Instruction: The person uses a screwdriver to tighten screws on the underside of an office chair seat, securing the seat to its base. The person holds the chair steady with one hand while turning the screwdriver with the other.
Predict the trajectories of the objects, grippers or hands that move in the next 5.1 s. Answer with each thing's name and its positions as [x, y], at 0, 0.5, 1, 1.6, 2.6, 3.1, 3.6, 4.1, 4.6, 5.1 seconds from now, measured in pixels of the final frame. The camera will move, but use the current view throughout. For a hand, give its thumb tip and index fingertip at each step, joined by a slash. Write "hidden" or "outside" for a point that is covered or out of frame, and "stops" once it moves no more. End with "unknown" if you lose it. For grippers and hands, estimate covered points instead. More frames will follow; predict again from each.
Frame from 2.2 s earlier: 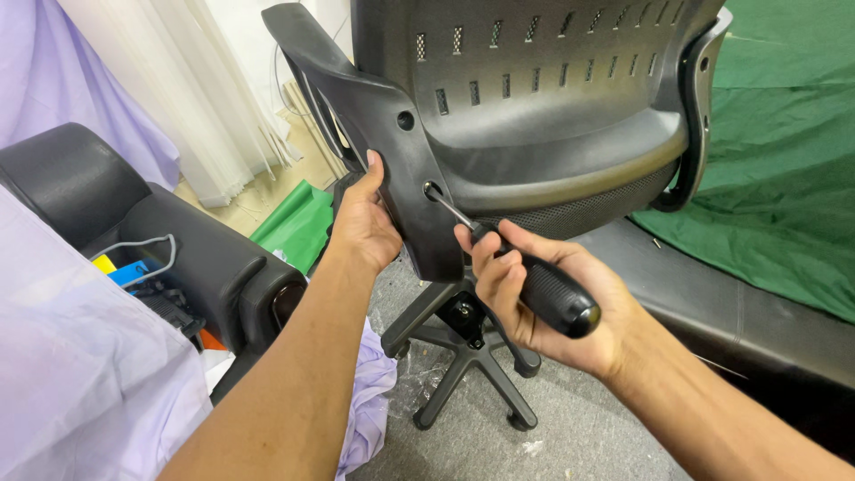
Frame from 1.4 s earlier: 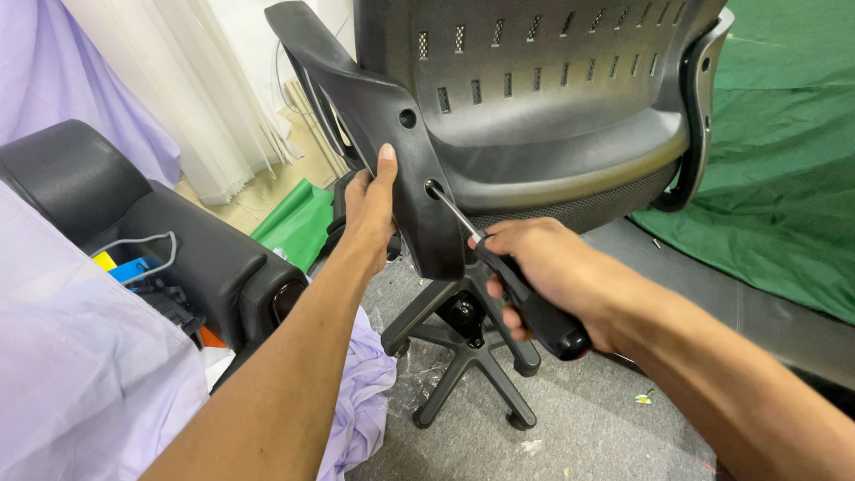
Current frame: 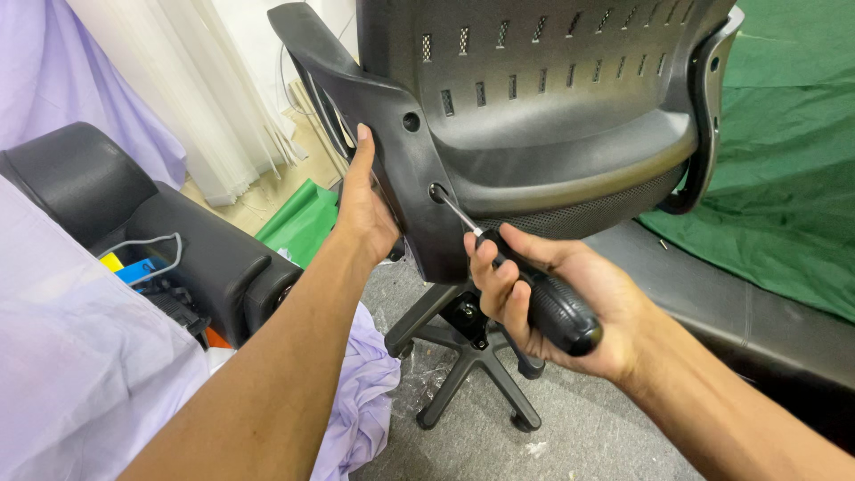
black-handled screwdriver: [530, 285] [504, 269] [520, 275] [518, 286] [525, 271] [499, 261] [524, 275] [494, 257] [516, 286] [520, 286]
left hand: [360, 128]/[410, 148] [389, 138]/[402, 162] [376, 138]/[418, 153] [397, 149]/[390, 170] [389, 141]/[421, 160] [388, 142]/[416, 165] [390, 138]/[420, 160] [399, 143]/[400, 164] [354, 145]/[404, 157] [388, 141]/[403, 161]
right hand: [514, 231]/[480, 244] [479, 267]/[491, 285] [497, 232]/[467, 259] [476, 254]/[474, 266] [496, 218]/[463, 235] [489, 264]/[497, 272] [512, 231]/[482, 244] [484, 267]/[510, 270] [501, 237]/[473, 261] [474, 251]/[478, 277]

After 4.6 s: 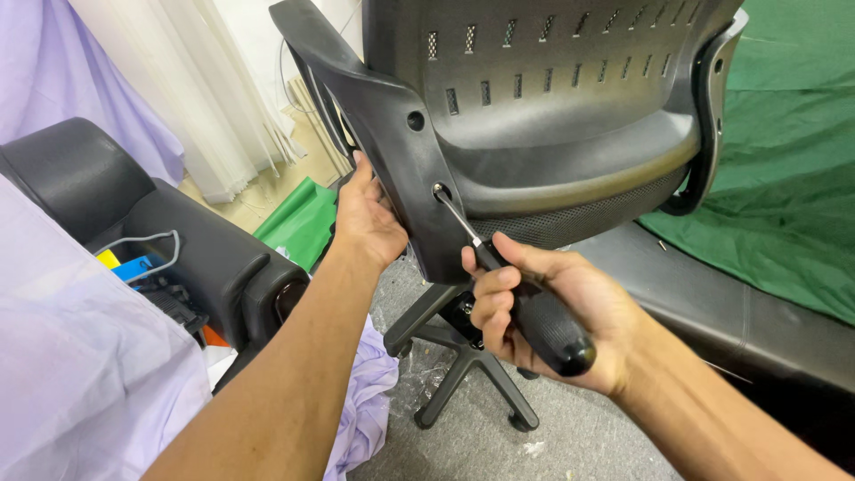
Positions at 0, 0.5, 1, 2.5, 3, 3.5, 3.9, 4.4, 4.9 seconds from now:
black-handled screwdriver: [518, 290] [522, 290] [506, 281] [531, 272] [506, 260] [526, 279] [502, 257] [543, 272] [505, 263]
left hand: [356, 145]/[405, 159] [390, 142]/[405, 163] [369, 138]/[406, 156] [421, 153]/[414, 161] [435, 161]/[410, 167] [401, 147]/[414, 162] [425, 158]/[403, 162] [407, 154]/[417, 166] [421, 158]/[416, 171]
right hand: [504, 241]/[475, 264] [476, 254]/[479, 280] [493, 238]/[450, 262] [512, 233]/[476, 232] [488, 261]/[486, 282] [512, 236]/[480, 241] [504, 266]/[511, 257] [531, 225]/[490, 224] [507, 280]/[512, 266]

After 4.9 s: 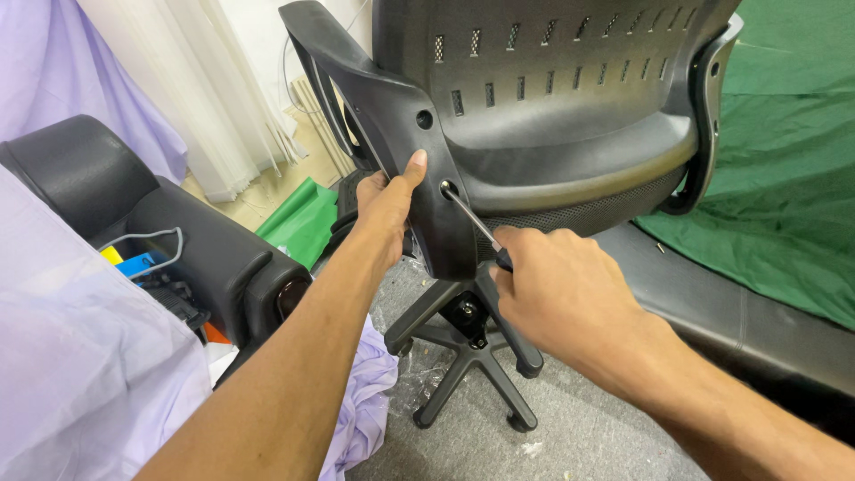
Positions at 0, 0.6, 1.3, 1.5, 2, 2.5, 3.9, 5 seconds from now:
black-handled screwdriver: [504, 259] [525, 278] [522, 266] [521, 302] [522, 290] [529, 280] [529, 296] [539, 282]
left hand: [421, 156]/[416, 170] [412, 145]/[431, 159] [438, 167]/[427, 168] [436, 166]/[424, 170] [439, 167]/[431, 168] [439, 167]/[415, 169] [422, 168]/[387, 169] [419, 172]/[389, 171]
right hand: [506, 275]/[511, 262] [506, 229]/[472, 240] [491, 243]/[495, 259] [489, 255]/[480, 283] [493, 243]/[468, 267] [502, 288]/[516, 287] [501, 259]/[488, 273] [537, 244]/[483, 255]

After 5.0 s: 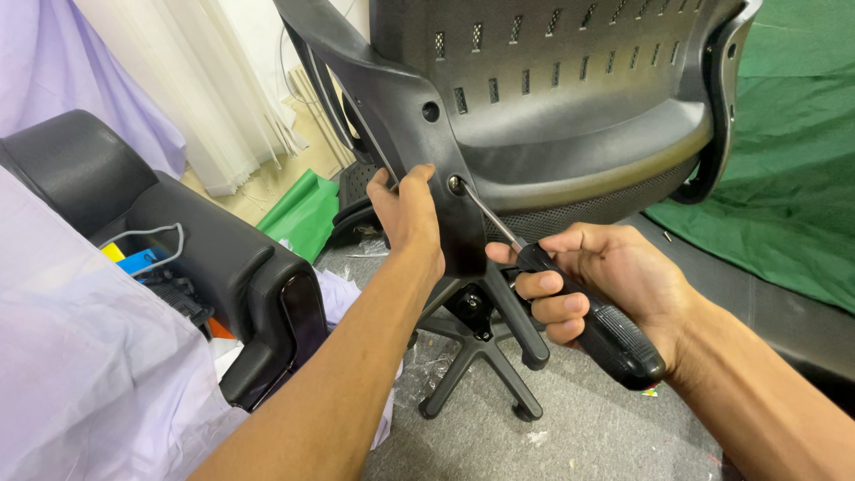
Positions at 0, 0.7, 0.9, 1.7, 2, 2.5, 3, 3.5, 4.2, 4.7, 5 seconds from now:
black-handled screwdriver: [554, 282] [552, 277] [554, 282] [568, 263] [612, 221] [577, 232] [565, 255] [584, 261] [594, 253] [615, 279] [606, 287]
black office chair: [540, 148] [541, 149] [539, 149] [540, 149] [543, 147] [534, 144] [525, 147] [529, 160] [526, 156] [531, 165] [522, 165]
left hand: [425, 166]/[392, 165] [430, 169]/[395, 170] [429, 166]/[395, 167] [436, 144]/[419, 158] [367, 110]/[351, 147] [424, 32]/outside [422, 37]/outside [390, 26]/[263, 6] [425, 129]/[361, 105] [424, 134]/[359, 98] [409, 130]/[358, 90]
right hand: [552, 243]/[494, 254] [542, 238]/[493, 240] [544, 245]/[493, 251] [536, 227]/[522, 247] [555, 205]/[581, 207] [531, 203]/[552, 220] [536, 204]/[534, 223] [560, 201]/[563, 226] [570, 185]/[570, 224] [678, 201]/[614, 236] [627, 225]/[602, 250]

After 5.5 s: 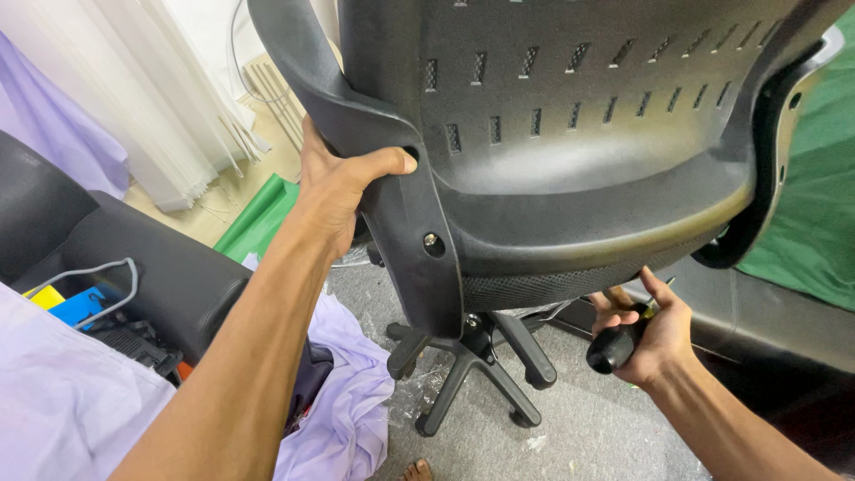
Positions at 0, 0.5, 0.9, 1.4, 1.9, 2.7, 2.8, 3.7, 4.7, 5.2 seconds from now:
black-handled screwdriver: [625, 334] [611, 349] [686, 297] [560, 157] [509, 151] [562, 137] [581, 135] [796, 83] [753, 71] [650, 75]
black office chair: [540, 187] [534, 189] [537, 186] [541, 182] [537, 183] [541, 181] [543, 182] [544, 181] [562, 174] [540, 177]
left hand: [404, 164]/[350, 105] [392, 156]/[348, 90] [395, 153]/[351, 87] [399, 149]/[357, 93] [400, 153]/[355, 102] [415, 158]/[356, 100] [413, 131]/[352, 98] outside outside outside/[214, 54]
right hand: [645, 272]/[620, 293] [634, 289]/[606, 305] [652, 261]/[653, 272] [513, 161]/[547, 60] [494, 159]/[526, 62] [526, 137]/[536, 133] [541, 126]/[555, 125] [763, 46]/[793, 41] [739, 35]/[770, 16] [577, 47]/[594, 48]

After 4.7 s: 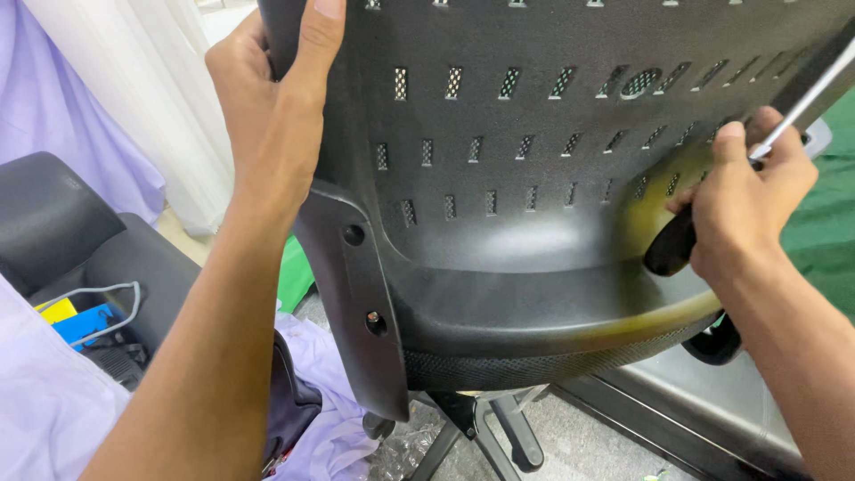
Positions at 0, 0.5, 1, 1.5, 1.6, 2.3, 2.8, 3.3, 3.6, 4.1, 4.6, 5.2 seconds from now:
black-handled screwdriver: [751, 163] [599, 173] [447, 250] [448, 258] [447, 257] [449, 263] [732, 280] [732, 323] [745, 326] [793, 303] [815, 295] [783, 266]
black office chair: [521, 254] [492, 258] [488, 254] [503, 260] [503, 259] [496, 266] [509, 254] [526, 252] [521, 242] [522, 255] [525, 254] [555, 256]
left hand: outside/[317, 77] [198, 36]/[221, 113] [311, 177]/[358, 181] [371, 225]/[383, 227] [371, 224]/[381, 226] [355, 210]/[375, 211] [298, 104]/[274, 103] [384, 134]/[258, 69] [549, 212]/[523, 183] [669, 293]/[661, 314] [676, 293]/[651, 334] [652, 281]/[639, 309]
right hand: [732, 128]/[770, 110] [528, 140]/[549, 140] [376, 242]/[407, 229] [389, 252]/[408, 248] [388, 252]/[409, 251] [388, 254]/[404, 254] [705, 243]/[710, 245] [744, 276]/[736, 281] [747, 272]/[739, 276] [769, 262]/[760, 262] [776, 265]/[771, 259] [762, 232]/[749, 229]

